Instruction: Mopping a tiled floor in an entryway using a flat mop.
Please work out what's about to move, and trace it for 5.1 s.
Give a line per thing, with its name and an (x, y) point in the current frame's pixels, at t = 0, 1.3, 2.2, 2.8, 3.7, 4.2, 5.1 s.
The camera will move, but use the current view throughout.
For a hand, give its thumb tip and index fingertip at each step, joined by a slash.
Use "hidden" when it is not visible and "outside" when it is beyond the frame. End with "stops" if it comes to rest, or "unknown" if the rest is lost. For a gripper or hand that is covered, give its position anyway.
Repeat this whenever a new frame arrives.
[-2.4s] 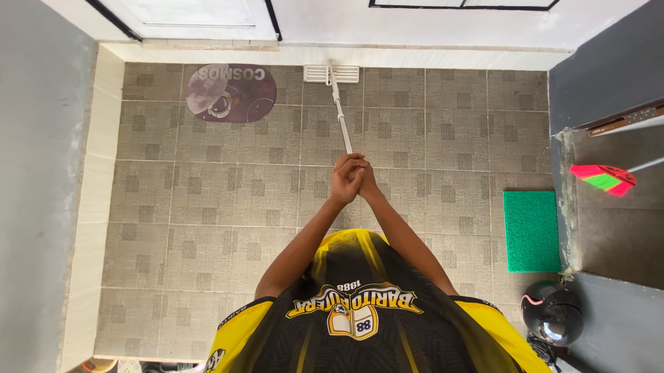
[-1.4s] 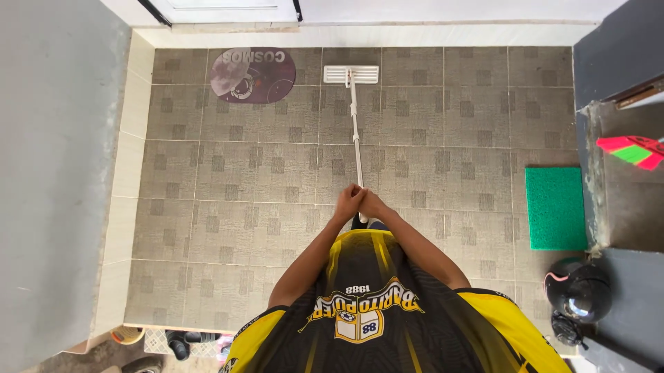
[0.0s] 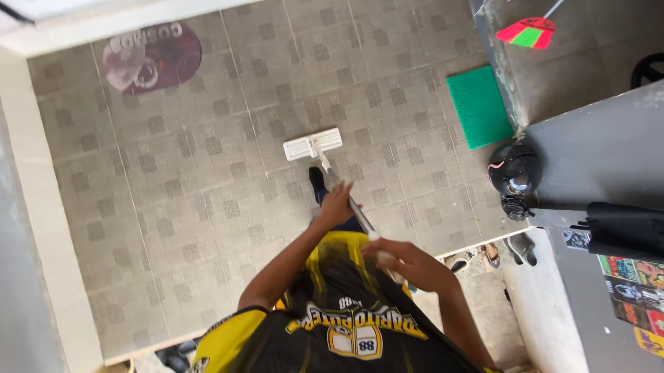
white flat mop: (327, 167) (316, 129) (257, 37) (265, 25) (281, 52) (288, 77) (342, 140)
left hand: (363, 207)/(350, 181) (338, 178)/(339, 162) (294, 135)/(277, 115) (330, 134)/(317, 120) (352, 160)/(339, 142) (356, 172)/(345, 160) (390, 208)/(389, 188)
right hand: (380, 260)/(366, 254) (359, 229)/(362, 225) (292, 116)/(294, 115) (309, 91)/(310, 93) (332, 133)/(335, 139) (347, 158)/(348, 166) (397, 223)/(397, 204)

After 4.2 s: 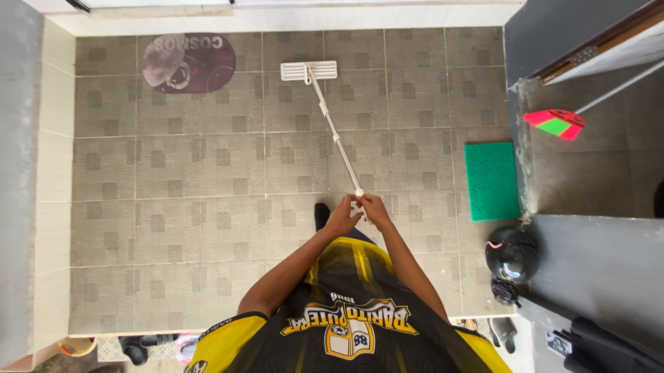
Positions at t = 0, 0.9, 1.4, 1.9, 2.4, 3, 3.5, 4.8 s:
white flat mop: (324, 109) (358, 181) (370, 214) (405, 262) (423, 282) (403, 260) (403, 231) (381, 116)
left hand: (363, 214)/(356, 199) (387, 259)/(391, 239) (379, 275)/(386, 272) (414, 313)/(420, 314) (435, 352)/(437, 347) (412, 343)/(416, 341) (411, 310)/(416, 307) (387, 183)/(392, 160)
right hand: (359, 197)/(357, 205) (389, 281)/(394, 260) (407, 354)/(397, 327) outside outside outside outside/(453, 372) (395, 211)/(398, 209)

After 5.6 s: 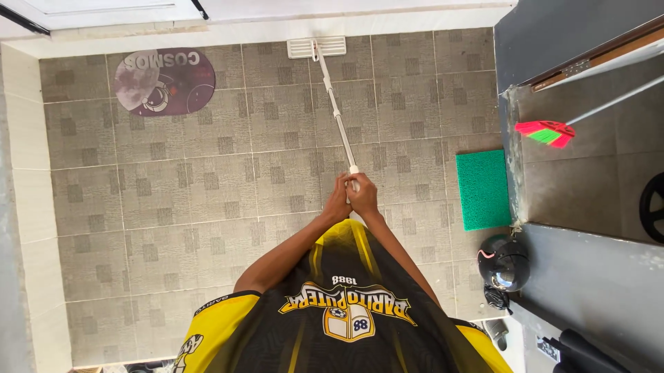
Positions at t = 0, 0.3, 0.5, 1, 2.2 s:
white flat mop: (328, 84) (328, 91) (322, 94) (320, 114) (344, 186)
left hand: (355, 198)/(349, 175) (356, 203)/(349, 181) (353, 214)/(346, 190) (340, 240)/(335, 219) (365, 276)/(367, 254)
right hand: (349, 180)/(350, 175) (349, 186)/(347, 178) (347, 190)/(353, 172) (335, 204)/(341, 189) (373, 291)/(376, 279)

